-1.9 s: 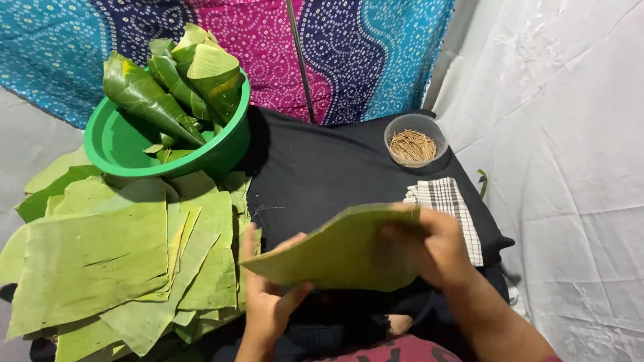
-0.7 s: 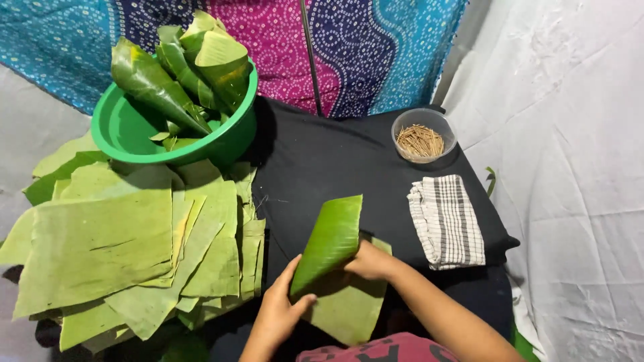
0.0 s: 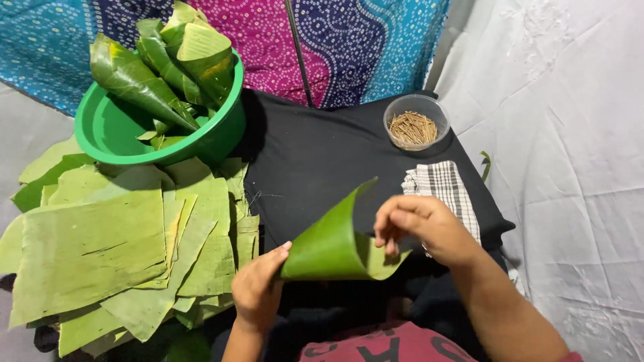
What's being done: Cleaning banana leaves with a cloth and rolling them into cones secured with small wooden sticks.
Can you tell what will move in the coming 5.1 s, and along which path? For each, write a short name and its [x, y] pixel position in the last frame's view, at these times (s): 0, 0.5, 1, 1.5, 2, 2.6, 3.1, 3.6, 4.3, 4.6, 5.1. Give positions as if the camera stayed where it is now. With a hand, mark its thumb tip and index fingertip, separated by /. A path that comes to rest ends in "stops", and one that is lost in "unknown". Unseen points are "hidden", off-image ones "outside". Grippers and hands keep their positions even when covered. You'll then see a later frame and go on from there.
banana leaf with a yellow-tipped edge: [334, 246] [362, 224] [364, 258] [352, 267] [343, 232] [359, 240] [367, 256] [370, 255] [369, 238] [369, 235] [341, 231]
left hand: [284, 268]/[285, 254] [311, 252]/[320, 240] [343, 286]/[338, 249] [354, 322]/[358, 291] [347, 293]/[361, 275] [340, 286]/[349, 253] [355, 306]/[362, 287] [358, 301]/[366, 283] [352, 267]/[358, 245] [357, 255]/[376, 243] [346, 254]/[307, 207]
right hand: [394, 218]/[381, 228] [375, 235]/[374, 206] [374, 330]/[350, 215] [384, 337]/[358, 237] [370, 270]/[372, 255] [383, 220]/[383, 178] [372, 215]/[367, 206] [365, 239]/[354, 190] [365, 226]/[369, 219] [358, 227]/[358, 211] [366, 246]/[369, 234]

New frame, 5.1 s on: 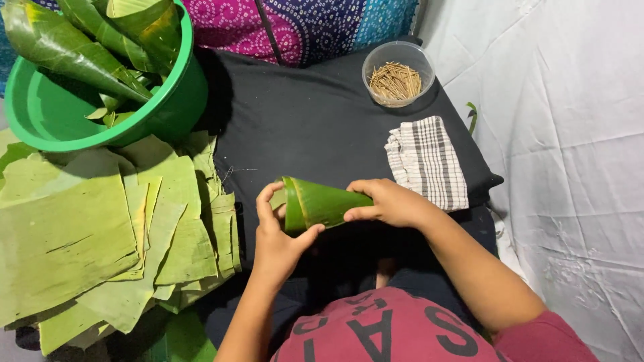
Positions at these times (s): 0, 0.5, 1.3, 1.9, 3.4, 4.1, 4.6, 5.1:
banana leaf with a yellow-tipped edge: [320, 205] [340, 176] [336, 165] [323, 179] [332, 196] [332, 201] [333, 203] [322, 213]
small wooden stick: hidden hidden hidden [348, 186] [346, 202] [344, 206] hidden hidden
left hand: [324, 229]/[280, 182] [353, 197]/[355, 187] [340, 178]/[337, 168] [334, 196]/[330, 183] [338, 205]/[326, 191] [339, 208]/[311, 182] [345, 218]/[307, 186] [330, 231]/[304, 161]
right hand: [347, 218]/[352, 204] [369, 191]/[371, 177] [389, 119]/[393, 121] [352, 187]/[354, 188] [351, 199]/[352, 205] [352, 203]/[354, 206] [336, 206]/[342, 199] [365, 216]/[363, 189]

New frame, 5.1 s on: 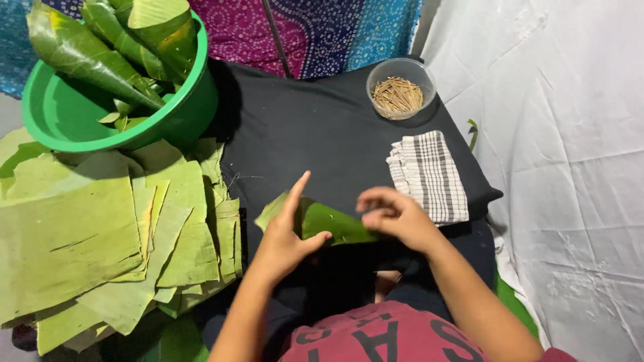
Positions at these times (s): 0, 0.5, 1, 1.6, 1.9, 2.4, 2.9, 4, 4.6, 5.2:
banana leaf with a yellow-tipped edge: [322, 221] [297, 212] [339, 260] [316, 198] [320, 201] [278, 181] outside [165, 35] stops
left hand: [330, 239]/[306, 170] [297, 211]/[256, 192] [330, 250]/[323, 232] [335, 249]/[317, 230] [331, 250]/[310, 228] [280, 234]/[258, 207] outside [173, 61]/[142, 24] [197, 219]/[173, 200] [175, 223]/[157, 208]
right hand: [364, 225]/[362, 198] [325, 265]/[331, 248] [330, 244]/[332, 230] [323, 266]/[330, 243] [321, 257]/[329, 232] [296, 215]/[313, 145] outside [177, 51]/[163, 15] [207, 196]/[226, 197] [210, 204]/[223, 193]

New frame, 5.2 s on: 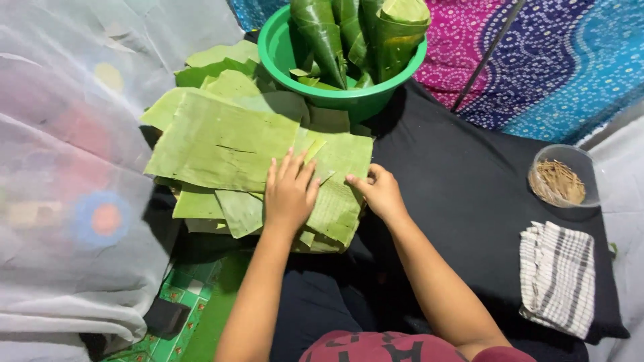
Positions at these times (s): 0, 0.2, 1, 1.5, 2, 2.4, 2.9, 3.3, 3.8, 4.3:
rectangular banana leaf with small slits: [340, 181] [339, 186] [311, 129] [350, 123] [522, 205] [542, 227] [570, 263] stops
white checkered cloth: [556, 278] [556, 278] [556, 278] [556, 278] [556, 278] [556, 278] [574, 274] [451, 242] [430, 235] [511, 258]
left hand: [320, 179]/[316, 160] [299, 200]/[305, 181] [269, 150]/[273, 140] [277, 154]/[287, 103] [419, 220]/[438, 213] [418, 261]/[423, 239] [418, 265]/[426, 240] [411, 246]/[416, 224] [403, 237]/[409, 207] [402, 236]/[409, 213]
right hand: [347, 180]/[357, 178] [355, 194]/[377, 168] [354, 138]/[338, 104] [418, 48]/[402, 58] [611, 240]/[572, 222] [557, 274]/[596, 270] [628, 285]/outside [490, 233]/[512, 218] [428, 238]/[434, 214] [499, 249]/[518, 233]

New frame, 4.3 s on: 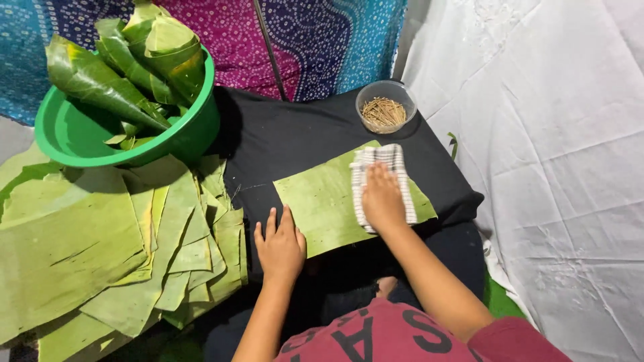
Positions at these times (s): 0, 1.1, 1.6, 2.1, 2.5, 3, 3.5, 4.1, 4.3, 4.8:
rectangular banana leaf with small slits: [347, 199] [347, 199] [347, 199] [347, 199] [341, 227] [335, 200] [335, 190] [355, 186] stops
white checkered cloth: [382, 187] [315, 203] [406, 177] [425, 176] [425, 176] [420, 179] [417, 180] [322, 213] [322, 214] [383, 170]
left hand: [293, 229]/[286, 206] [295, 231]/[291, 208] [293, 231]/[290, 205] [313, 259]/[322, 231] [268, 268]/[291, 242] [279, 213]/[261, 199] [302, 207]/[300, 184] [298, 230]/[291, 212] [298, 229]/[290, 212] [300, 228]/[290, 205]
right hand: [367, 188]/[372, 167] [305, 207]/[302, 186] [395, 182]/[391, 161] [398, 251]/[379, 201] [403, 222]/[397, 212] [434, 177]/[445, 169] [432, 156]/[436, 145] [304, 222]/[298, 200] [309, 219]/[299, 202] [369, 173]/[370, 153]

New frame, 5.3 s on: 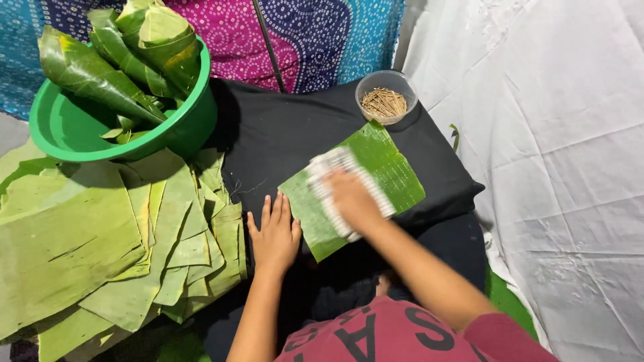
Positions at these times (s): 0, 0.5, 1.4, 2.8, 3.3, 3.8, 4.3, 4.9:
rectangular banana leaf with small slits: [362, 179] [362, 179] [362, 179] [326, 198] [343, 208] [344, 211] [342, 197] [337, 192]
white checkered cloth: [349, 193] [345, 188] [393, 200] [438, 165] stops
left hand: [295, 221]/[286, 200] [298, 223]/[288, 201] [314, 250]/[313, 213] [256, 200]/[247, 187] [291, 218]/[288, 197] [290, 218]/[285, 200] [270, 214]/[248, 193] [288, 233]/[291, 210]
right hand: [337, 190]/[328, 177] [329, 189]/[319, 175] [376, 256]/[371, 192] [396, 187]/[397, 170] [412, 149]/[407, 139] [355, 114]/[351, 112] [299, 246]/[303, 233] [302, 263]/[298, 220]

